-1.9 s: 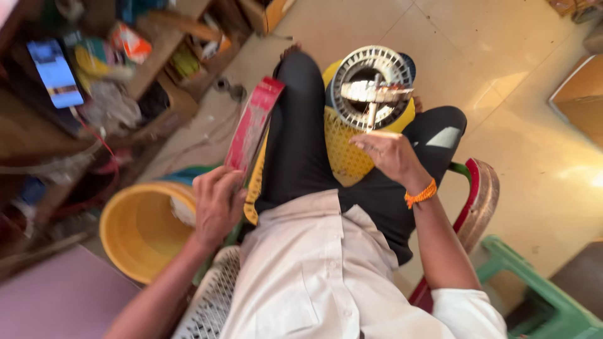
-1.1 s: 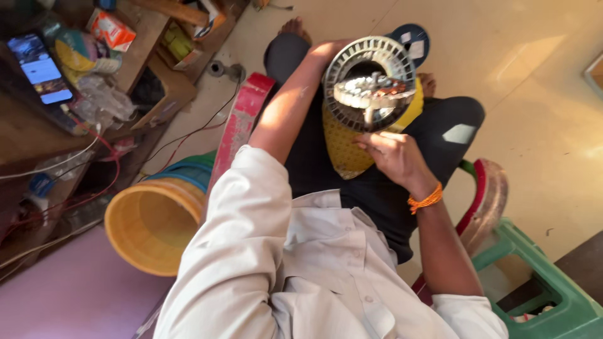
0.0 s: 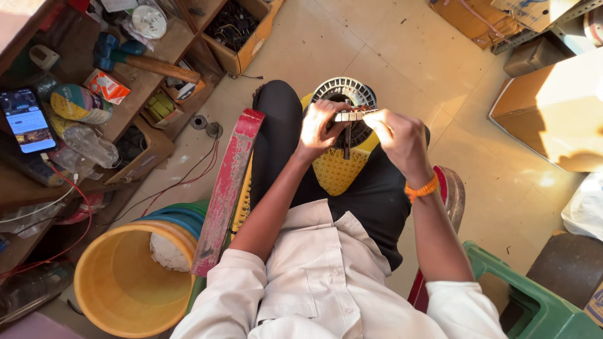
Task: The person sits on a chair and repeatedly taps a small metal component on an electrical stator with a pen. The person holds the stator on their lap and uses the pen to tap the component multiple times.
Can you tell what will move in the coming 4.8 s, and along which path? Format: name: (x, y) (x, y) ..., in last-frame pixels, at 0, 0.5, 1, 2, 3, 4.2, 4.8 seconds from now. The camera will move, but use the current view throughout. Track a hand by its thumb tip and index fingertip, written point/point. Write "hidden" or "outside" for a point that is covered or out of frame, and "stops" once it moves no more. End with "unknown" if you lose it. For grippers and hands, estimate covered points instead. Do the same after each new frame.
metal stator with shaft and copper windings: (352, 116) (350, 114) (337, 114) (346, 114) stops
thin pen-like tool: (369, 115) (360, 83) (360, 106) (360, 150) (343, 95) hidden hidden
left hand: (348, 124)/(347, 110) (342, 119)/(338, 107) (334, 107)/(340, 81) (337, 123)/(338, 107) (342, 105)/(337, 73) (344, 126)/(343, 109) (344, 127)/(344, 111)
right hand: (374, 122)/(371, 118) (360, 82)/(361, 79) (342, 97)/(346, 94) (371, 148)/(374, 148) (346, 91)/(349, 88) (375, 144)/(376, 140) (358, 86)/(359, 86)

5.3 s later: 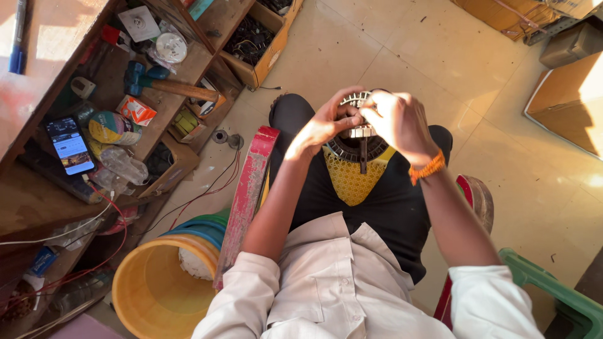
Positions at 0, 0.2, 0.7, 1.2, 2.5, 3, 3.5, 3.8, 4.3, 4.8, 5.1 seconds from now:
thin pen-like tool: hidden hidden (362, 163) (380, 145) (371, 147) (383, 174) hidden hidden hidden (366, 156) (384, 173)
left hand: (359, 119)/(363, 91) (354, 125)/(357, 120) (357, 121)/(361, 121) (364, 136)/(360, 120) (357, 126)/(359, 121) (370, 146)/(370, 128) (366, 136)/(366, 121) (368, 138)/(367, 121) (364, 119)/(369, 95) (361, 122)/(363, 116) (364, 139)/(363, 121)
right hand: (365, 108)/(369, 107) (354, 132)/(358, 130) (362, 156)/(361, 155) (397, 154)/(395, 149) (359, 143)/(360, 142) (374, 168)/(376, 168) (380, 128)/(384, 129) (379, 99)/(382, 99) (369, 109)/(374, 109) (362, 154)/(361, 154) (371, 166)/(373, 166)

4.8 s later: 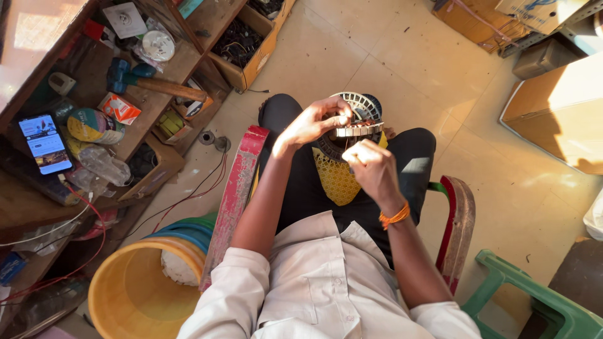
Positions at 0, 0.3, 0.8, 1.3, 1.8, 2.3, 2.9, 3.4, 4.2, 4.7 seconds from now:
thin pen-like tool: (354, 156) (371, 174) (365, 122) (362, 132) (360, 142) (358, 151) (379, 140) (371, 144) (359, 150) hidden
left hand: (349, 123)/(351, 117) (352, 139)/(351, 122) (351, 137)/(350, 119) (356, 137)/(351, 119) (350, 114)/(344, 83) (347, 126)/(349, 123) (353, 138)/(352, 123) (352, 139)/(353, 122) (349, 124)/(349, 115) (356, 139)/(353, 120)
right hand: (350, 155)/(349, 154) (359, 167)/(360, 167) (375, 121)/(379, 121) (368, 113)/(372, 113) (354, 101)/(360, 102) (348, 148)/(350, 148) (384, 143)/(387, 144) (365, 101)/(369, 102) (348, 149)/(348, 146) (386, 154)/(388, 155)

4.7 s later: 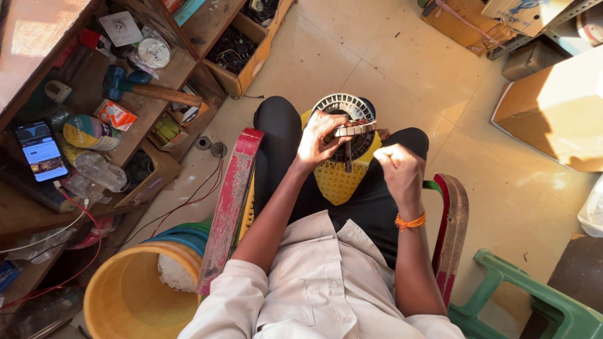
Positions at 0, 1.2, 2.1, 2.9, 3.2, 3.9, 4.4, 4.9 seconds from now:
metal stator with shaft and copper windings: (353, 129) (339, 133) (352, 129) (349, 132) (351, 130) (354, 129) (351, 130) (346, 132)
thin pen-like tool: hidden hidden (367, 132) (355, 141) (350, 143) (372, 137) (359, 125) (345, 112)
left hand: (350, 140)/(347, 121) (343, 125)/(350, 116) (348, 137)/(347, 120) (344, 119)/(346, 94) (345, 123)/(346, 123) (351, 138)/(349, 122) (352, 139)/(351, 123) (344, 122)/(348, 111)
right hand: (379, 154)/(382, 154) (340, 131)/(346, 130) (373, 133)/(375, 134) (350, 108)/(351, 107) (340, 144)/(343, 144) (381, 139)/(382, 138) (359, 101)/(362, 103) (352, 116)/(355, 114)

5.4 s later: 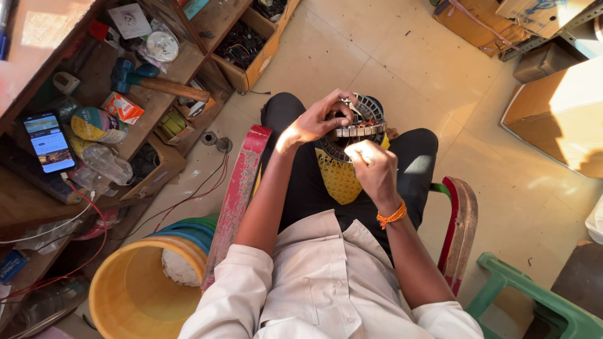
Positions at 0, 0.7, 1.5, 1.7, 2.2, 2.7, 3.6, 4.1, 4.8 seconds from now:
thin pen-like tool: (358, 156) (391, 141) (368, 121) (376, 129) hidden hidden (362, 148) (361, 169) hidden
left hand: (350, 122)/(356, 103) (356, 136)/(356, 121) (358, 138)/(358, 123) (361, 137)/(358, 121) (361, 138)/(358, 123) (354, 115)/(346, 84) (347, 123)/(353, 94) (352, 145)/(355, 117) (355, 138)/(356, 123)
right hand: (353, 149)/(353, 149) (389, 141)/(390, 139) (372, 121)/(376, 119) (377, 130)/(382, 131) (373, 102)/(378, 103) (360, 96)/(366, 96) (359, 143)/(356, 141) (356, 165)/(355, 163) (375, 121)/(379, 122)

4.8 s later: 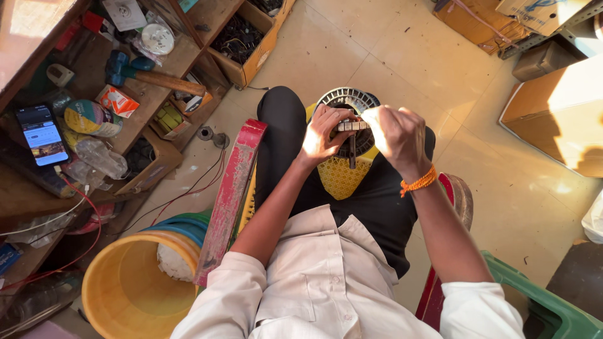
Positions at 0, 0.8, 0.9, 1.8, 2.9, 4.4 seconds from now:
thin pen-like tool: hidden hidden (354, 130) (365, 162) (362, 100) hidden
left hand: (352, 133)/(353, 118) (346, 118)/(354, 101) (347, 117)/(353, 102) (351, 137)/(347, 116) (351, 130)/(348, 119) (353, 137)/(353, 118)
right hand: (373, 116)/(377, 117) (350, 127)/(354, 123) (350, 127)/(354, 124) (364, 155)/(364, 153) (363, 101)/(362, 100) (385, 149)/(384, 148)

